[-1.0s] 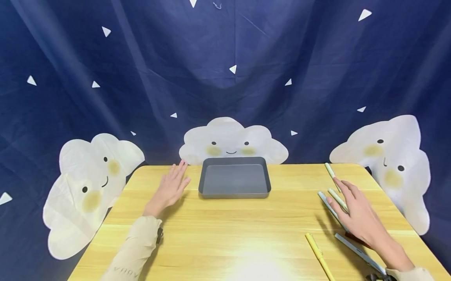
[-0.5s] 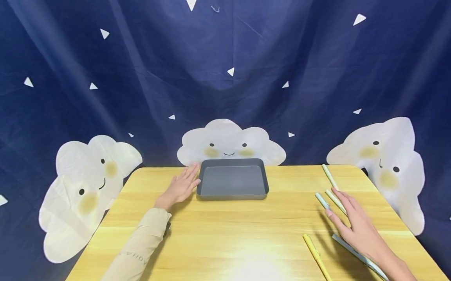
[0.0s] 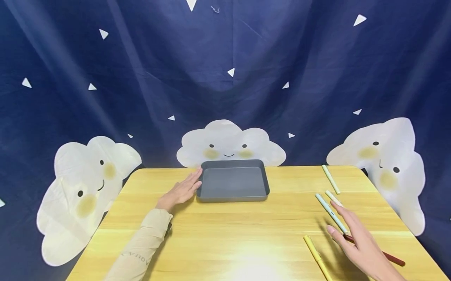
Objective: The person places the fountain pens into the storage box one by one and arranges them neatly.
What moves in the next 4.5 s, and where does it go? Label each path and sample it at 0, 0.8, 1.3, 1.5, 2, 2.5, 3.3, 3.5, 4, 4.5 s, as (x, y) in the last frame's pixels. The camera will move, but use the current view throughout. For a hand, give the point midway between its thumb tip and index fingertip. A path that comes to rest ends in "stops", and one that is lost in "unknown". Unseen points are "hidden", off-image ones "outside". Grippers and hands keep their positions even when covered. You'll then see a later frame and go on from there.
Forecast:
dark gray storage tray: (233, 180) (238, 193) (242, 199) (244, 201) (247, 204) stops
yellow fountain pen: (319, 260) (319, 260) (319, 260) (319, 260) (318, 258) (317, 257) (317, 248) (317, 248) (310, 234) (301, 225)
left hand: (199, 176) (202, 189) (204, 194) (206, 196) (209, 198) (210, 198) unknown
right hand: (329, 215) (319, 238) (316, 252) (316, 255) (315, 263) (314, 264) (315, 253) (314, 253) (312, 241) (301, 229)

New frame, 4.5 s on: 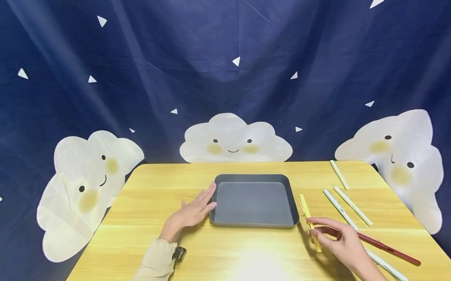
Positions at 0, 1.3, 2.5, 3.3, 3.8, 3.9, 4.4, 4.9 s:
yellow fountain pen: (310, 223) (279, 195) (267, 190) (247, 192) (237, 193) (236, 193) (228, 195) (227, 197)
right hand: (310, 227) (278, 201) (265, 195) (243, 198) (234, 198) (233, 198) (225, 200) (223, 202)

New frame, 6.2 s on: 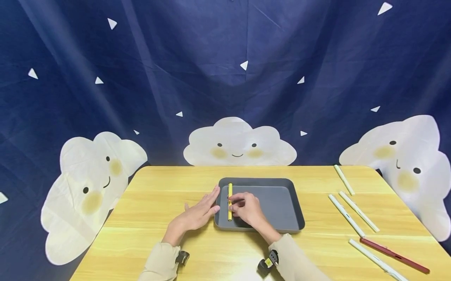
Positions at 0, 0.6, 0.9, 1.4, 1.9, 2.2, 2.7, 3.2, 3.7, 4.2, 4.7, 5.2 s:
pale blue fountain pen: (380, 263) (380, 263) (380, 263) (380, 263) (380, 263) (380, 263) (380, 263) (380, 263) (380, 263) (373, 259) (367, 256) (352, 242)
right hand: (228, 205) (236, 206) (244, 210) (266, 216) (292, 226) (306, 232) (332, 239) (360, 247) (377, 260) unknown

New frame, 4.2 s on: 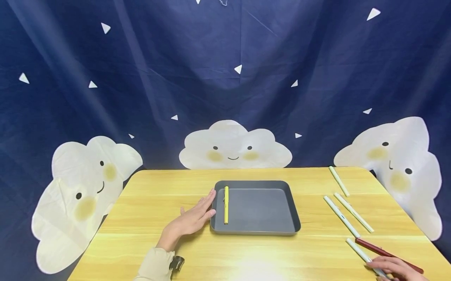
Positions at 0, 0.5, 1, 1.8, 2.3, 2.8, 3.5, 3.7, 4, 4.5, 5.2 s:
pale blue fountain pen: (368, 260) (362, 256) (347, 243) (321, 214) (309, 202) (299, 207) (287, 206) (279, 205) (276, 202) (271, 200) (267, 202)

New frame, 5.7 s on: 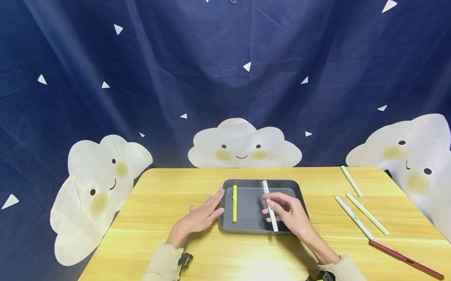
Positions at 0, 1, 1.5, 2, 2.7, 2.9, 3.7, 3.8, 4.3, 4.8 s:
pale blue fountain pen: (270, 205) (267, 204) (265, 204) (255, 204) (248, 203) (247, 202) (244, 203) stops
right hand: (264, 201) (264, 206) (262, 207) (253, 209) (244, 208) (243, 208) (240, 208) (239, 207) (240, 207) (246, 207)

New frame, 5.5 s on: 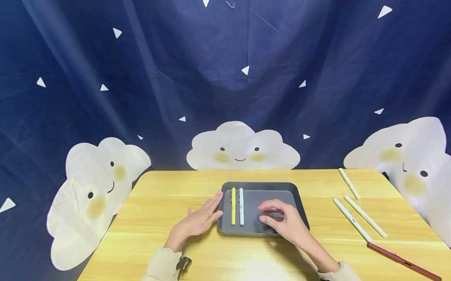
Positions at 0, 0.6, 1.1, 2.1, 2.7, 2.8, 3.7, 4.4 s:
right hand: (258, 216) (278, 225) (305, 227) (365, 240) (392, 246) (395, 247) (402, 258) (400, 265)

